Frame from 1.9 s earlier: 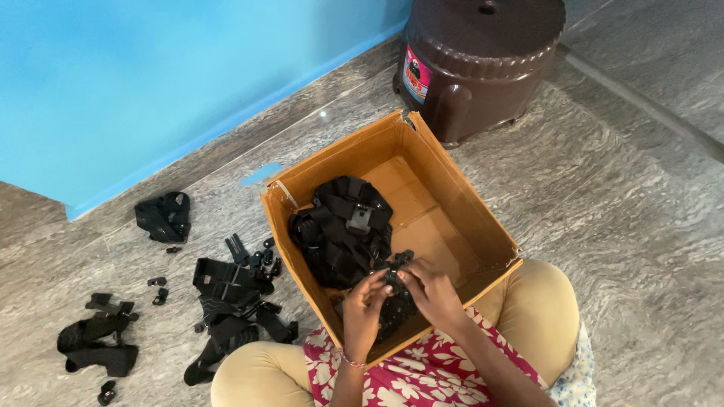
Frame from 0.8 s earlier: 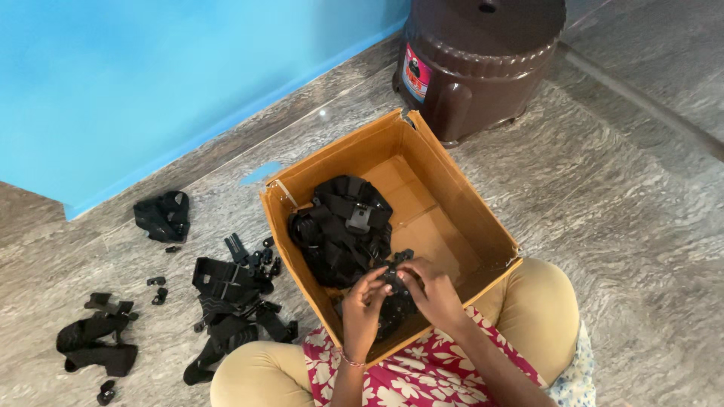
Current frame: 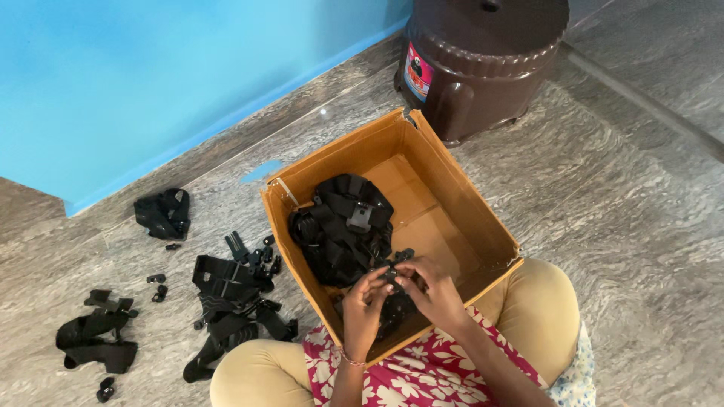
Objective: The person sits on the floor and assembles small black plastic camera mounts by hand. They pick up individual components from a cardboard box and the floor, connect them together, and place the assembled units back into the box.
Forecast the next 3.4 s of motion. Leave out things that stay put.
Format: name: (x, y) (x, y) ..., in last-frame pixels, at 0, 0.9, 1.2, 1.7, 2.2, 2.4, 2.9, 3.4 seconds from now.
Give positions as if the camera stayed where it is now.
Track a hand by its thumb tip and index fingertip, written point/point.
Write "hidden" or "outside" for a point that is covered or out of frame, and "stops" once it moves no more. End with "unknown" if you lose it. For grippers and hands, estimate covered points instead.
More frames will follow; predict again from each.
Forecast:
small black plastic camera mount: (391, 274) (395, 275) (395, 274) (393, 274) (396, 273) (401, 272) (407, 268) (410, 266)
left hand: (390, 286)/(387, 268) (392, 287)/(389, 271) (392, 289)/(389, 270) (391, 287)/(389, 270) (391, 287)/(388, 271) (399, 288)/(391, 273) (280, 257)/(281, 255) (268, 255)/(265, 249)
right hand: (401, 279)/(401, 268) (401, 272)/(401, 266) (400, 274)/(402, 269) (400, 280)/(401, 268) (405, 269)/(410, 269) (410, 269)/(414, 260) (412, 272)/(411, 267) (415, 272)/(422, 267)

